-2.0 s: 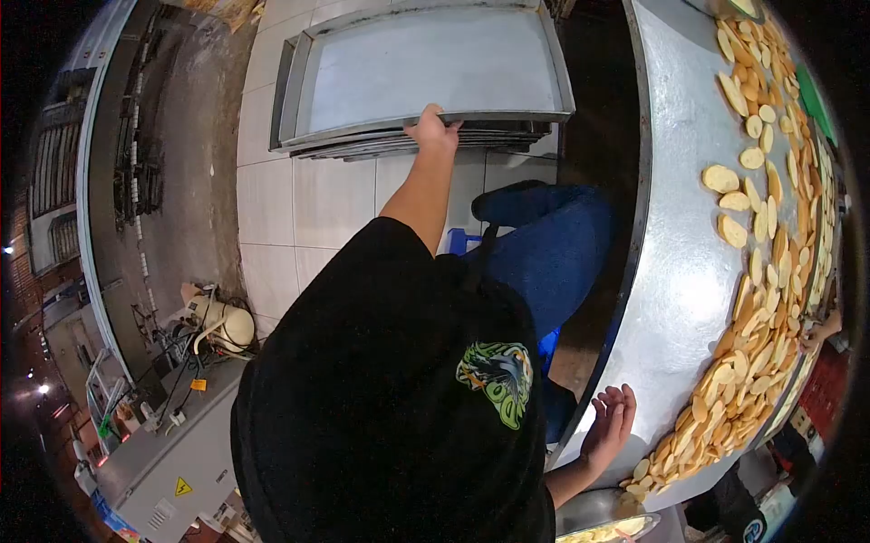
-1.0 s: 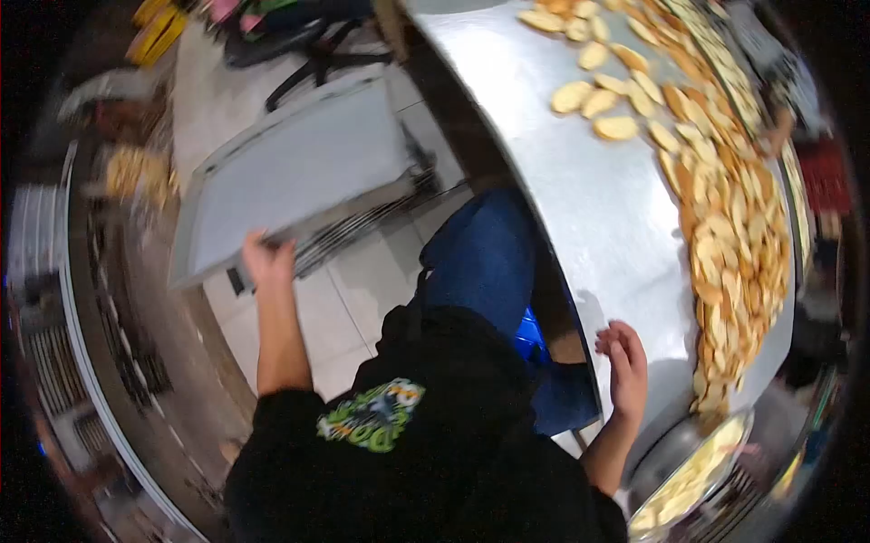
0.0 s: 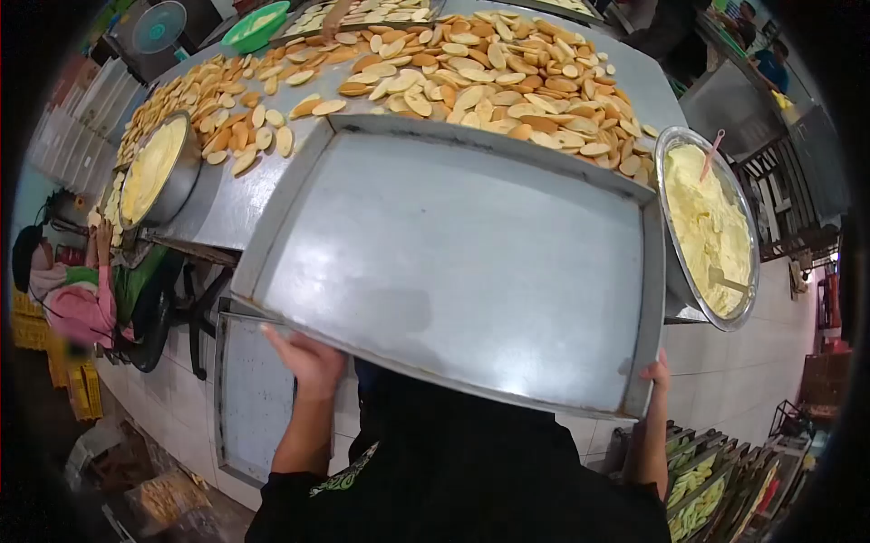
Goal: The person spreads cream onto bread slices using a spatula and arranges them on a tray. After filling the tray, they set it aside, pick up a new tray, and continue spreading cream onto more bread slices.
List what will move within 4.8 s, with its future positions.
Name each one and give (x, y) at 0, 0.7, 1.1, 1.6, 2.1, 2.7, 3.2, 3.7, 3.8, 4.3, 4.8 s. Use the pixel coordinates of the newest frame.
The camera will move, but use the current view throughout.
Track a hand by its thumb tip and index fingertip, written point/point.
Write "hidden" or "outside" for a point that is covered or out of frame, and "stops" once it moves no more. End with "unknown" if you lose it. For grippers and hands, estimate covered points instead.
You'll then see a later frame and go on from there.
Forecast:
rectangular metal baking tray: (455, 258) (469, 255) (469, 244) stops
clear plastic spatula: (727, 281) (727, 281) (727, 281) (727, 281) (722, 268) (740, 267) (747, 262) (740, 254) (739, 257) (606, 220) (577, 246)
oval bread slice: hidden hidden hidden hidden (508, 66) (523, 125) (480, 164) (517, 184) (523, 191) (557, 203) (542, 200)
left hand: (262, 327)/(292, 290) (324, 304)/(325, 304) (407, 132)/(405, 111) (518, 76)/(514, 70) (504, 75)/(502, 57) (513, 116)/(530, 123) (467, 154)/(492, 160) (500, 172)/(523, 182) (505, 178)/(530, 188) (533, 184)/(569, 197) (515, 184)/(548, 188)
right hand: (645, 368)/(641, 339) (631, 304)/(628, 302) (645, 303)/(644, 302) (740, 301)/(744, 281) (745, 281)/(743, 286) (750, 298)/(752, 287) (751, 268)/(750, 265) (750, 274)/(743, 274) (749, 276)/(741, 273) (612, 265)/(611, 243) (611, 268)/(607, 249)

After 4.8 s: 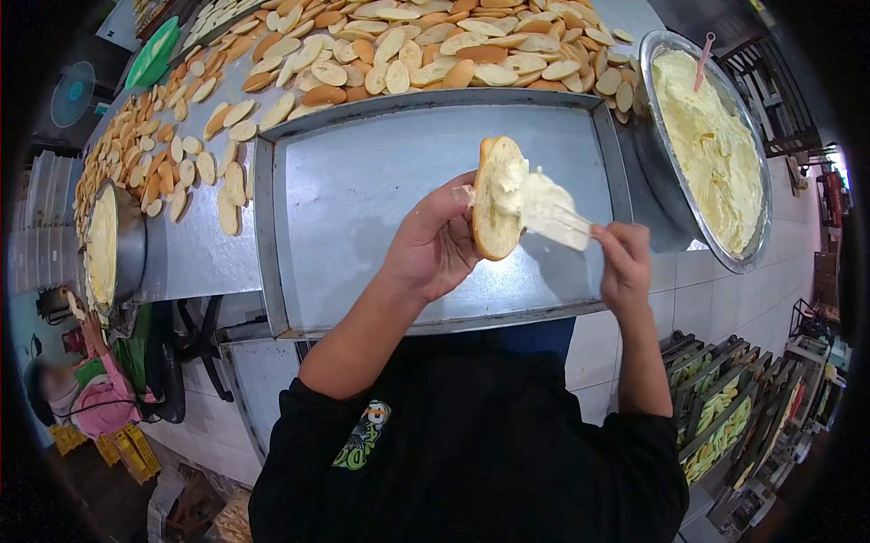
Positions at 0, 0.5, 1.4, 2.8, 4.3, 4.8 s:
clear plastic spatula: (560, 217) (550, 208) (545, 183) (701, 260) (649, 250) (644, 237)
oval bread slice: (498, 198) (523, 230) (511, 210) (596, 258) (609, 282) (609, 282)
left hand: (452, 190)/(504, 173) (505, 218)/(516, 176) (479, 207)/(494, 172) (591, 251)/(593, 249) (446, 20)/(443, 14) (427, 59)/(435, 47)
right hand: (606, 244)/(598, 226) (585, 256)/(578, 234) (570, 238)/(563, 215) (678, 303)/(683, 282) (648, 291)/(640, 281) (643, 277)/(637, 260)

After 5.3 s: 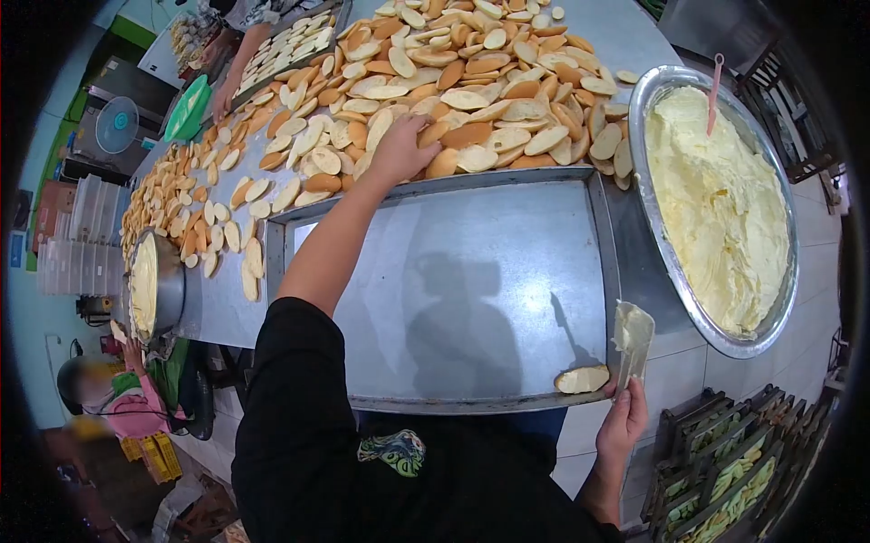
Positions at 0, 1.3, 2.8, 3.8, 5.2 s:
clear plastic spatula: (631, 348) (479, 320) (503, 350) (502, 321) (683, 379)
oval bread slice: (431, 132) (464, 332) (464, 348) (454, 347) (583, 341)
left hand: (437, 142)/(431, 118) (426, 327)/(473, 303) (435, 343)/(475, 317) (434, 344)/(462, 310) (582, 334)/(584, 329)
right hand: (624, 393)/(621, 375) (507, 356)/(509, 335) (544, 387)/(518, 371) (528, 372)/(519, 350) (650, 412)/(655, 389)

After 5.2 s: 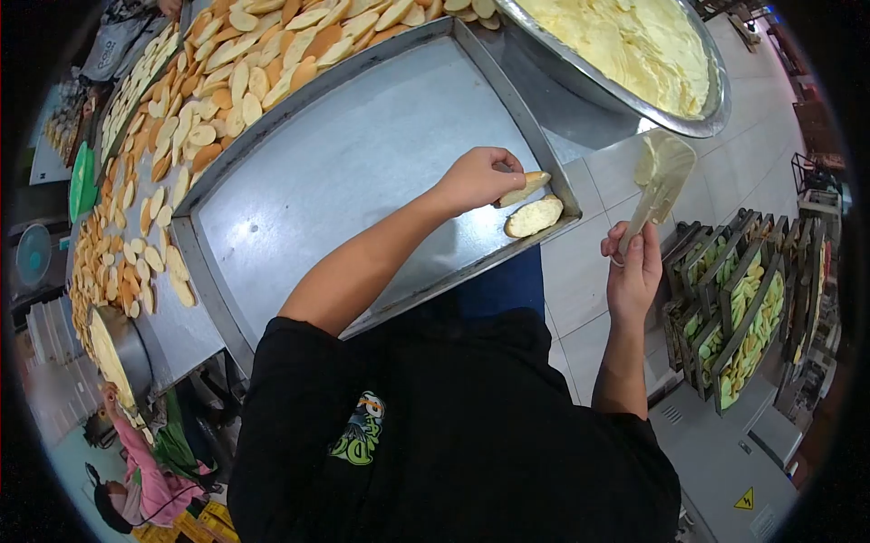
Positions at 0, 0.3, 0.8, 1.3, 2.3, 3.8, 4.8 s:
clear plastic spatula: (657, 190) (640, 179) (623, 180) (605, 162) (567, 139) (687, 49) (433, 191)
oval bread slice: hidden hidden hidden (261, 43) (259, 40) (262, 180) (347, 241)
left hand: (519, 182)/(521, 179) (517, 178)/(516, 175) (513, 172)/(512, 158) (304, 61)/(295, 50) (258, 64)/(254, 50) (236, 203)/(277, 170) (337, 231)/(380, 176)
right hand: (636, 239)/(629, 213) (625, 234)/(615, 210) (612, 231)/(606, 207) (598, 218)/(584, 201) (564, 187)/(547, 183) (701, 65)/(698, 71) (468, 220)/(448, 203)

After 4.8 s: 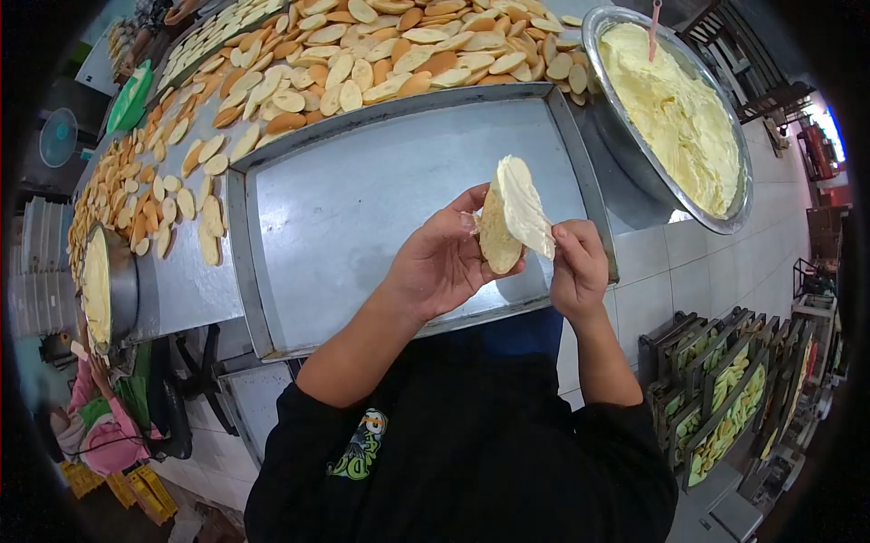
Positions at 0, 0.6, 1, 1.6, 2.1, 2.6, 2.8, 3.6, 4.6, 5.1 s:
clear plastic spatula: (530, 214) (558, 214) (505, 190) (482, 203) (488, 202) (492, 247) (483, 236) (690, 229) (661, 212) (651, 215)
oval bread slice: (499, 225) (471, 211) (467, 231) (423, 214) (455, 211) (440, 201) (464, 193) (575, 199) (573, 219) (573, 219)
left hand: (465, 220)/(502, 188) (442, 225)/(470, 185) (448, 229)/(463, 186) (399, 227)/(417, 184) (433, 216)/(446, 189) (421, 206)/(434, 190) (443, 196)/(456, 184) (565, 206)/(569, 196) (495, 116)/(497, 102) (398, 26)/(388, 17)
right hand: (548, 246)/(547, 226) (590, 248)/(581, 229) (538, 237)/(527, 217) (518, 247)/(504, 224) (527, 246)/(513, 225) (528, 269)/(515, 254) (539, 260)/(523, 244) (673, 274)/(677, 249) (651, 254)/(650, 229) (646, 256)/(645, 235)

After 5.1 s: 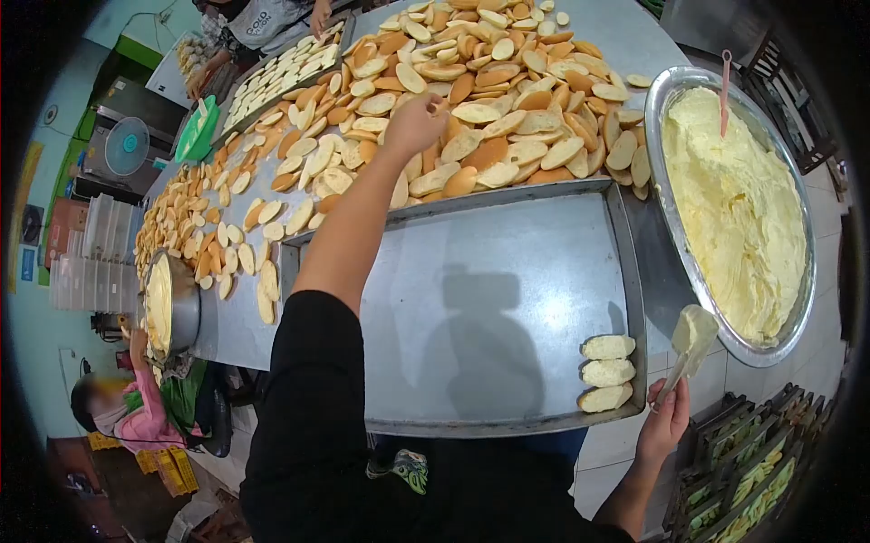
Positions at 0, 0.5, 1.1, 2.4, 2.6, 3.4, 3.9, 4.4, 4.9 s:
clear plastic spatula: (688, 349) (705, 357) (692, 350) (568, 342) (503, 353) (536, 344) (524, 344) (545, 330) (543, 342)
oval bread slice: (504, 124) (504, 124) (456, 135) (496, 332) (503, 340) (480, 371) (471, 360) (465, 354) (466, 348)
left hand: (447, 115)/(438, 102) (440, 86)/(429, 73) (440, 149)/(446, 115) (460, 338)/(506, 320) (452, 348)/(496, 335) (445, 372)/(485, 343) (437, 369)/(473, 339) (426, 364)/(466, 332) (427, 363)/(461, 329)
right hand: (669, 394)/(676, 369) (685, 402)/(695, 379) (676, 396)/(683, 372) (562, 407)/(565, 382) (540, 400)/(529, 386) (575, 401)/(556, 381) (562, 403)/(544, 384) (572, 395)/(564, 371) (568, 398)/(560, 375)

